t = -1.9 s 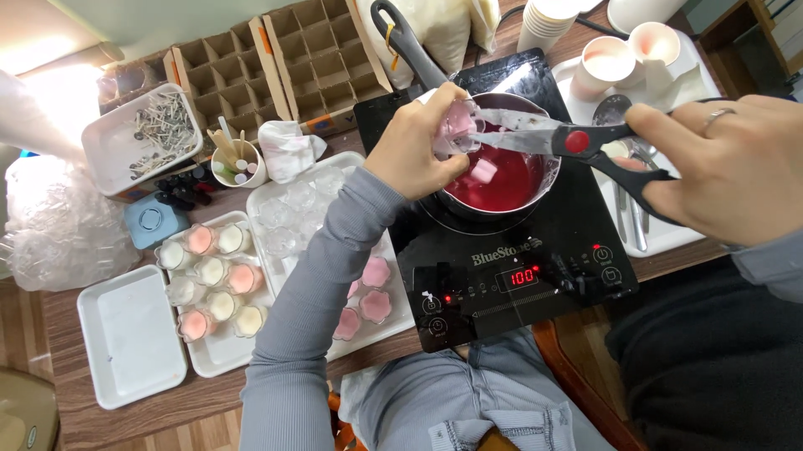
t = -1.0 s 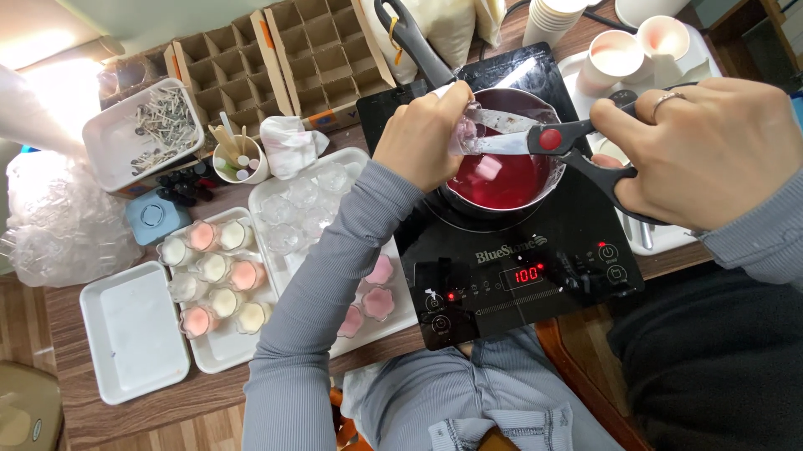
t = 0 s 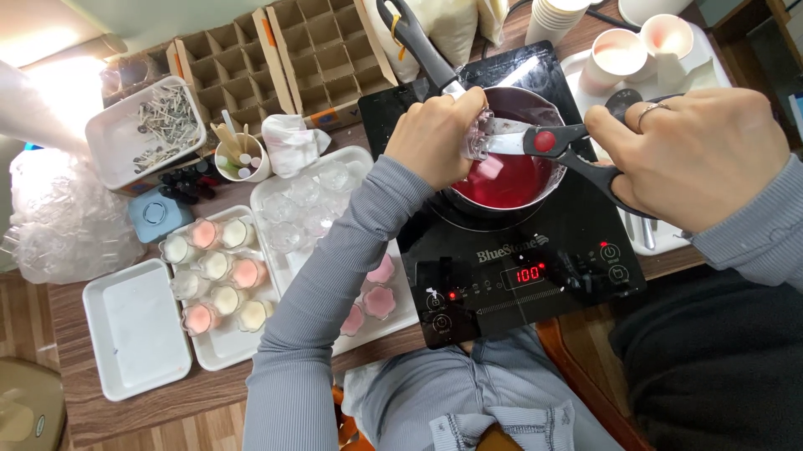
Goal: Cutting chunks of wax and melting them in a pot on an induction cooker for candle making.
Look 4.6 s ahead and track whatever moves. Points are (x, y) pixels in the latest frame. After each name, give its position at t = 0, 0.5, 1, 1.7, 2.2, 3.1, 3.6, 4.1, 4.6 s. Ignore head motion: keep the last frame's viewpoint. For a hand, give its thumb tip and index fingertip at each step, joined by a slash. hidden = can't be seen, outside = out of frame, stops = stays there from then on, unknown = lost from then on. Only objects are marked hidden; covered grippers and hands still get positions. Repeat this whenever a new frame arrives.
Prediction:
black scissors with red pivot: (546, 142) (537, 147) (543, 149) (563, 149) (560, 143) (564, 152) (579, 154) (600, 147) (590, 143)
left hand: (468, 145)/(472, 109) (468, 144)/(464, 110) (464, 114)/(467, 101) (489, 109)/(474, 100) (476, 124)/(468, 104) (454, 115)/(461, 98) (483, 156)/(456, 89) (468, 156)/(468, 97) (463, 144)/(471, 99)
right hand: (633, 154)/(618, 122) (605, 162)/(604, 139) (598, 177)/(593, 142) (591, 188)/(612, 147) (581, 189)/(607, 139) (583, 207)/(607, 156) (609, 192)/(630, 150) (668, 189)/(659, 141) (651, 169)/(654, 128)

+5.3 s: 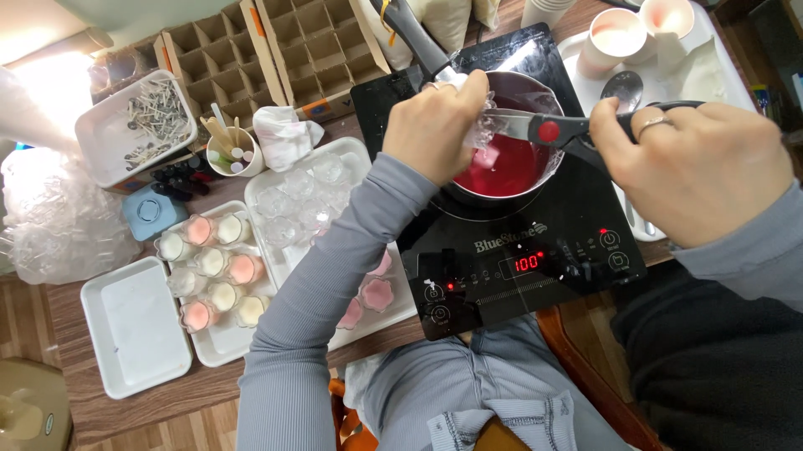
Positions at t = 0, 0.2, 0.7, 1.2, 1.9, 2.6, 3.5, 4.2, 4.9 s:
black scissors with red pivot: (550, 130) (570, 128) (549, 131) (548, 138) (548, 129) (559, 159) (560, 153) (561, 149) (554, 143)
small flower-shaped glass candle cup: (479, 124) (465, 115) (473, 124) (468, 125) (475, 118) (458, 106) (461, 122) (471, 129) (475, 125)
left hand: (469, 126)/(468, 95) (447, 115)/(464, 79) (480, 99)/(481, 91) (475, 92)/(475, 85) (477, 89)/(471, 80) (479, 143)/(440, 83) (469, 124)/(466, 80) (475, 102)/(491, 82) (478, 96)/(491, 78)
right hand: (634, 138)/(619, 107) (628, 142)/(639, 116) (609, 148)/(626, 135) (607, 153)/(626, 140) (602, 149)/(617, 125) (632, 172)/(624, 145) (626, 195)/(618, 135) (635, 183)/(618, 137) (625, 179)/(618, 138)

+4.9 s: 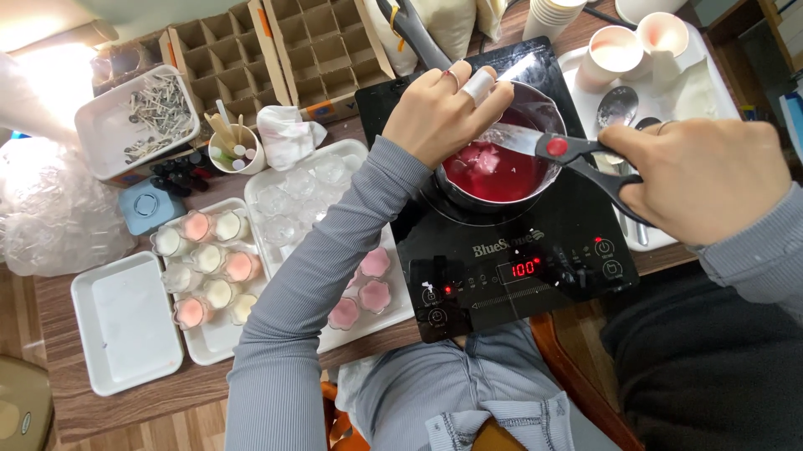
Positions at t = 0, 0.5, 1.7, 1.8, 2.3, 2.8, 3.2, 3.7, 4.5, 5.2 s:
black scissors with red pivot: (557, 148) (567, 161) (578, 152) (575, 147) (562, 155) (569, 156) (566, 169) (564, 175) (529, 154) (551, 146)
small flower-shaped glass candle cup: (481, 128) (471, 113) (452, 126) (456, 137) (463, 159) (451, 159) (444, 150) (439, 147) (461, 145) (418, 130)
left hand: (484, 99)/(498, 82) (465, 119)/(458, 71) (484, 149)/(457, 93) (483, 165)/(468, 105) (480, 189)/(483, 119) (475, 182)/(465, 107) (477, 178)/(440, 112) (470, 172)/(442, 116) (461, 150)/(471, 107) (451, 145)/(407, 99)
right hand: (626, 185)/(620, 144) (617, 168)/(624, 150) (589, 206)/(585, 187) (594, 203)/(586, 185) (581, 197)/(576, 204) (588, 202)/(590, 197) (579, 211)/(590, 208) (574, 222)/(591, 208) (588, 175)/(590, 151) (570, 194)/(586, 157)

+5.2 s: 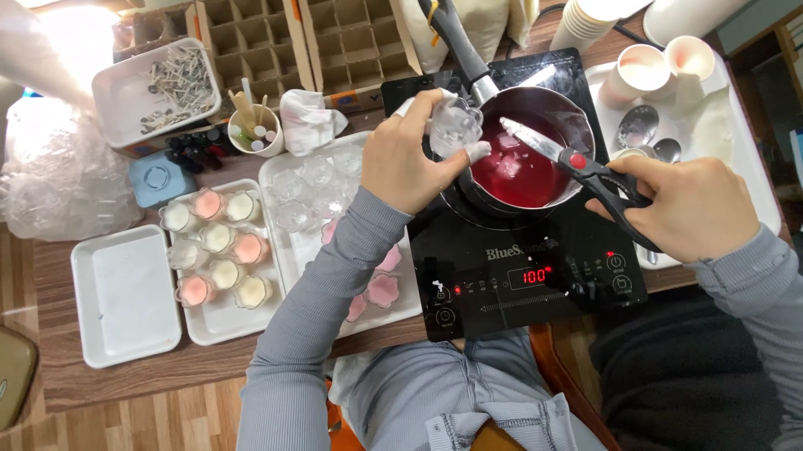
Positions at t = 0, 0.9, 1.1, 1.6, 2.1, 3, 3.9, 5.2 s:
black scissors with red pivot: (578, 162) (386, 214) (384, 221) (387, 224) (381, 214) (378, 221) (382, 224) (563, 180)
small flower-shaped glass candle cup: (455, 130) (294, 233) (295, 249) (312, 244) stops
small flower-shaped glass candle cup: (330, 232) (330, 232) (330, 232) (330, 232) (330, 232) (327, 229) (321, 233) (483, 123)
left hand: (486, 149)/(449, 99) (318, 245)/(279, 217) (315, 261)/(274, 233) (329, 257)/(291, 230) (326, 250)/(271, 224) (354, 239)/(298, 209) (328, 245)/(315, 214) (460, 91)/(485, 105)
right hand: (592, 210)/(611, 176) (404, 249)/(409, 215) (402, 257)/(407, 223) (397, 260)/(407, 227) (402, 255)/(406, 219) (398, 263)/(401, 227) (400, 268)/(400, 231) (587, 237)/(596, 182)

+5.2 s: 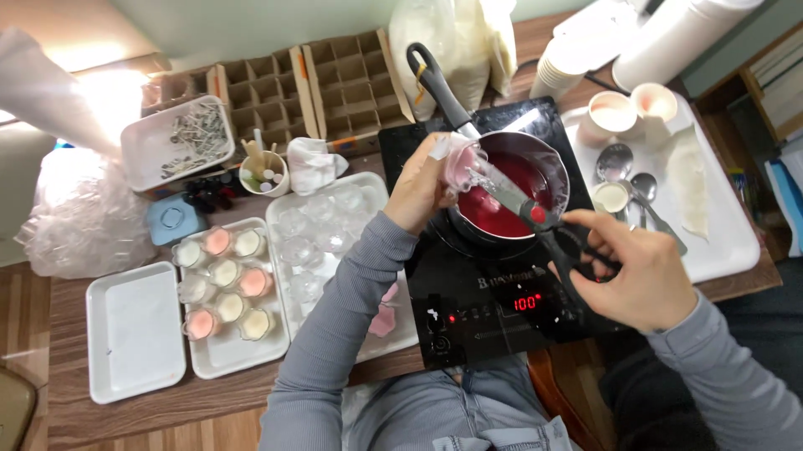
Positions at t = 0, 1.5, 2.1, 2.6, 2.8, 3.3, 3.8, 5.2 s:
black scissors with red pivot: (538, 215) (536, 184) (530, 187) (534, 190) (537, 187) (538, 192) (542, 189) (555, 201)
small flower-shaped glass candle cup: (463, 167) (476, 149) (478, 152) (483, 153) (490, 151) (492, 154) (492, 154) (485, 148)
left hand: (441, 140)/(465, 151) (464, 122)/(469, 124) (463, 124)/(467, 132) (472, 127)/(473, 133) (479, 125)/(478, 127) (481, 128)/(479, 131) (480, 133)/(482, 130) (471, 115)/(489, 126)
right hand: (564, 267)/(567, 217) (559, 237)/(575, 186) (569, 229)/(573, 188) (583, 233)/(575, 192) (584, 227)/(578, 192) (586, 227)/(576, 196) (592, 224)/(582, 194) (572, 253)/(577, 227)

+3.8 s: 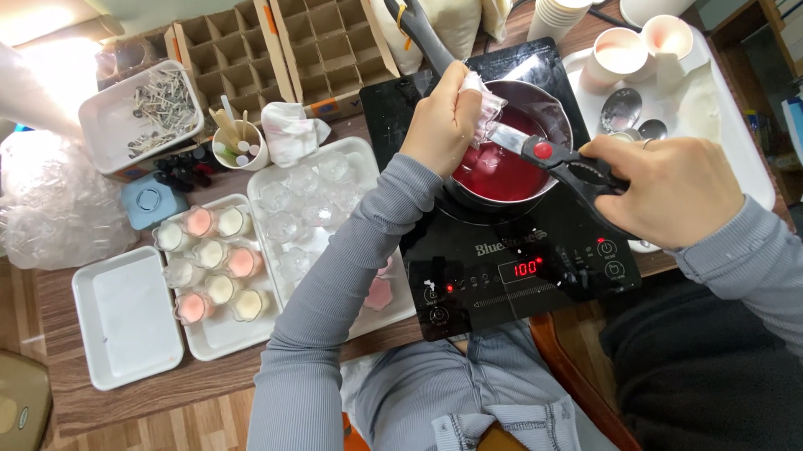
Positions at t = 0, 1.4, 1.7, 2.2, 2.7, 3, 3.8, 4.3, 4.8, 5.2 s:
black scissors with red pivot: (543, 150) (558, 164) (552, 166) (551, 168) (545, 164) (546, 156) (540, 154) (540, 150) (549, 154) (549, 153)
left hand: (471, 89)/(473, 86) (459, 68)/(480, 80) (466, 69)/(482, 77) (470, 68)/(481, 74) (469, 72)/(479, 71) (475, 69)/(482, 73) (484, 74)/(482, 77) (492, 82)/(480, 77) (482, 69)/(483, 79) (483, 64)/(472, 62)
right hand: (600, 188)/(589, 155) (577, 222)/(583, 191) (572, 212)/(579, 210) (571, 206)/(572, 211) (571, 203)/(570, 205) (570, 194)/(574, 199) (555, 193)/(558, 199) (553, 192)/(563, 198) (550, 201)/(564, 189) (553, 203)/(572, 182)

